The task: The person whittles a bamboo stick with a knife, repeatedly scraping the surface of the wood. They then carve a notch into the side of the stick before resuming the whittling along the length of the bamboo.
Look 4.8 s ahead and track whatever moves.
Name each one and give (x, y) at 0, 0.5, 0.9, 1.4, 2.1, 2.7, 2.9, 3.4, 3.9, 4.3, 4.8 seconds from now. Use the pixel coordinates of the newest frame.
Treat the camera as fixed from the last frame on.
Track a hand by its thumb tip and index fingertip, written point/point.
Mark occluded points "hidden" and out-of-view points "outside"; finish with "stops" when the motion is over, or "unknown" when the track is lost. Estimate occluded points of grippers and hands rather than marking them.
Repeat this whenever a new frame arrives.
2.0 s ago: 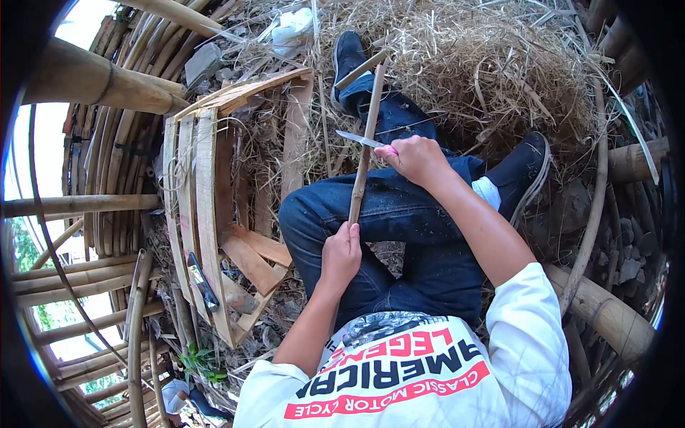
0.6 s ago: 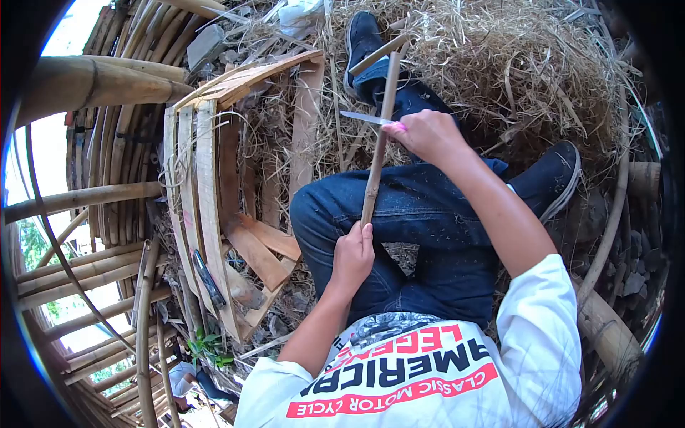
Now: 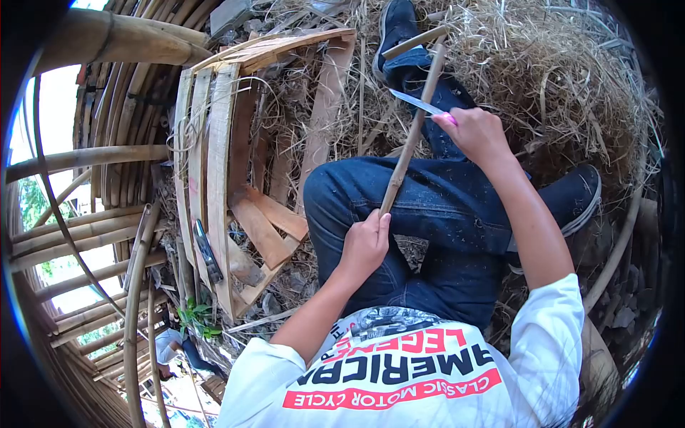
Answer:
long bamboo stick: (397, 178) (394, 178) (396, 178) (395, 177) (395, 178) (390, 175) (391, 175) (373, 192) (426, 208) (417, 188) (421, 190)
knife with pink handle: (435, 110) (425, 104) (428, 103) (427, 98) (438, 74) (484, 59) (473, 59) (523, 200) (468, 217) (444, 167) (447, 162)
left hand: (387, 211)/(383, 222) (387, 213)/(382, 223) (387, 213)/(381, 225) (387, 212)/(382, 223) (383, 211)/(380, 223) (379, 214)/(378, 225) (380, 212)/(379, 227) (380, 232)/(371, 248) (424, 252)/(399, 260) (412, 221)/(404, 238) (412, 224)/(404, 234)
right hand: (434, 115)/(457, 125) (425, 108)/(449, 116) (427, 106)/(453, 113) (428, 102)/(453, 109) (436, 80)/(457, 85) (477, 57)/(496, 72) (464, 49)/(476, 74) (481, 215)/(496, 230) (459, 218)/(475, 229) (448, 169)/(463, 173) (450, 160)/(466, 169)

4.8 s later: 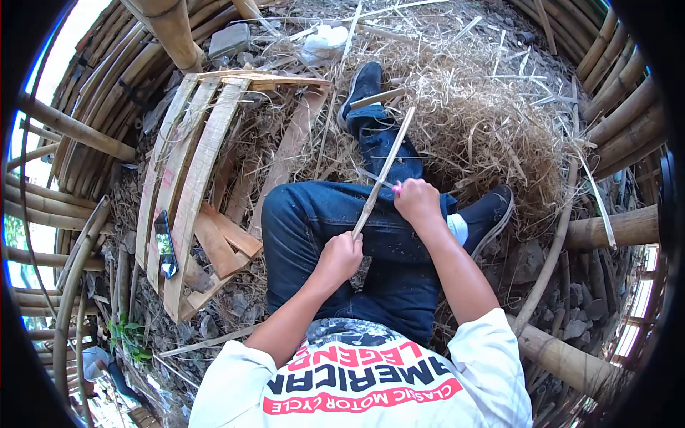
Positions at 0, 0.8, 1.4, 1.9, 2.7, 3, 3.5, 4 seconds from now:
long bamboo stick: (369, 205) (367, 210) (365, 210) (365, 210) (387, 207) (388, 204) (392, 210) (379, 211)
knife with pink handle: (391, 186) (392, 193) (393, 183) (401, 183) (415, 183) (414, 183) (421, 187) (409, 187)
left hand: (360, 232)/(352, 243) (355, 232)/(349, 249) (356, 232)/(346, 245) (359, 231)/(349, 245) (381, 220)/(377, 234) (380, 221)/(380, 232) (385, 225)/(379, 229) (376, 220)/(366, 239)
right hand: (393, 184)/(405, 193) (394, 186)/(403, 198) (399, 182)/(407, 191) (404, 182)/(412, 193) (419, 183)/(428, 193) (419, 184)/(428, 192) (425, 190)/(435, 197) (411, 189)/(420, 197)

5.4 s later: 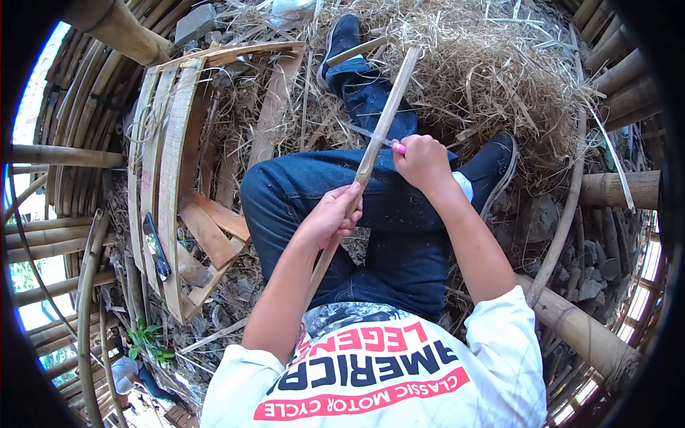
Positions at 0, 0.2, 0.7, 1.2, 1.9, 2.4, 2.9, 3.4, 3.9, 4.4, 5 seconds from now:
knife with pink handle: (391, 143) (389, 147) (393, 147) (381, 132) (390, 138) (387, 135) (383, 134) (395, 140) (398, 142) (388, 134) (380, 123)
right hand: (394, 141)/(405, 151) (393, 144)/(405, 154) (398, 142)/(409, 151) (389, 132)/(399, 140) (396, 138)/(407, 145) (392, 136)/(403, 140) (391, 136)/(401, 140) (401, 141)/(411, 146) (404, 144)/(415, 149) (395, 133)/(404, 138) (388, 122)/(398, 128)

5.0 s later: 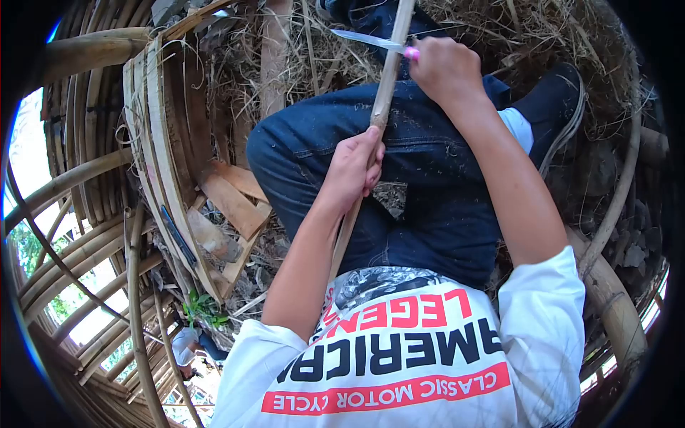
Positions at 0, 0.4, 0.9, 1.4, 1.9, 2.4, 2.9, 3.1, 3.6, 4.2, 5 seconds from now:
knife with pink handle: (400, 48) (415, 59) (424, 61) (421, 60) (419, 60) (426, 61) (416, 52) (416, 52) (409, 49) (431, 25) (423, 44)
left hand: (371, 118)/(376, 151) (376, 127)/(378, 157) (391, 141)/(381, 141) (387, 134)/(379, 142) (372, 125)/(384, 144) (378, 126)/(382, 148) (373, 126)/(381, 146) (372, 127)/(381, 146) (374, 127)/(379, 145) (377, 133)/(382, 150) (379, 131)/(381, 142)
right hand: (411, 46)/(426, 52) (420, 65)/(435, 71) (431, 53)/(446, 71) (431, 58)/(443, 65) (424, 57)/(437, 64) (433, 61)/(446, 65) (428, 54)/(438, 55) (426, 52)/(438, 54) (415, 49)/(429, 52) (435, 27)/(448, 37) (430, 46)/(444, 52)

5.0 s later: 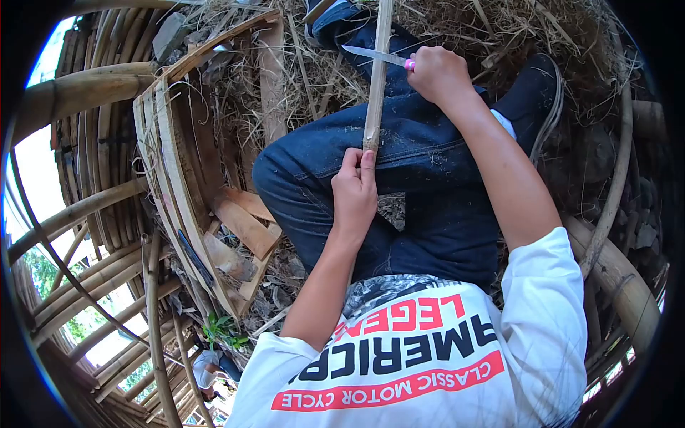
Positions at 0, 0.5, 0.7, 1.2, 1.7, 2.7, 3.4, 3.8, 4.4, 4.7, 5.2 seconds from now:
long bamboo stick: (371, 139) (369, 141) (370, 142) (365, 140) (369, 139) (362, 161) (362, 161) (362, 161) (367, 152) (351, 165) (385, 194)
knife with pink handle: (401, 61) (404, 42) (405, 33) (392, 27) (402, 16) (626, 116) (493, 131) (511, 144) (588, 149) (519, 160) (505, 157)
left hand: (368, 149)/(372, 159) (367, 152)/(369, 166) (368, 153)/(370, 167) (363, 148)/(370, 161) (364, 149)/(372, 163) (465, 219)/(455, 167) (426, 258)/(434, 232) (405, 257)/(409, 236) (366, 218)/(339, 188) (355, 218)/(356, 207) (378, 250)/(379, 265)
right hand: (408, 62)/(422, 65) (407, 44)/(421, 46) (408, 36)/(421, 39) (398, 27)/(412, 32) (412, 21)/(423, 23) (622, 72)/(617, 133) (483, 129)/(477, 121) (495, 145)/(496, 155) (574, 151)/(569, 155) (512, 180)/(495, 156) (530, 181)/(523, 157)

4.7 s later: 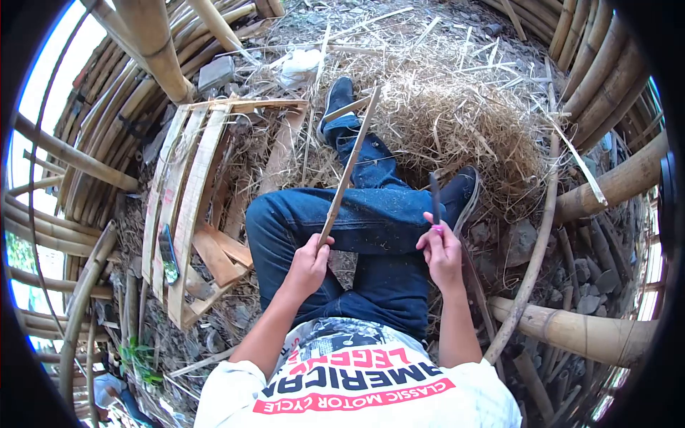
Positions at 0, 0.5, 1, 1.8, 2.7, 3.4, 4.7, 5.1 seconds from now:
long bamboo stick: (333, 212) (352, 228) (360, 251) (371, 253) (368, 253) (344, 260) (360, 263) (359, 264)
knife with pink handle: (437, 217) (416, 186) (399, 224) (424, 227) (519, 156) (516, 166) (530, 134) (516, 135)
left hand: (327, 244)/(328, 240) (341, 263)/(337, 278) (342, 282)/(337, 287) (345, 283)/(338, 283) (344, 283)/(335, 289) (324, 285)/(314, 290) (335, 286)/(325, 290) (333, 286)/(323, 290)
right hand: (431, 228)/(422, 217) (427, 195)/(425, 188) (415, 231)/(412, 221) (438, 236)/(439, 226) (513, 175)/(525, 183) (519, 174)/(524, 173) (509, 148)/(512, 128) (487, 146)/(494, 135)

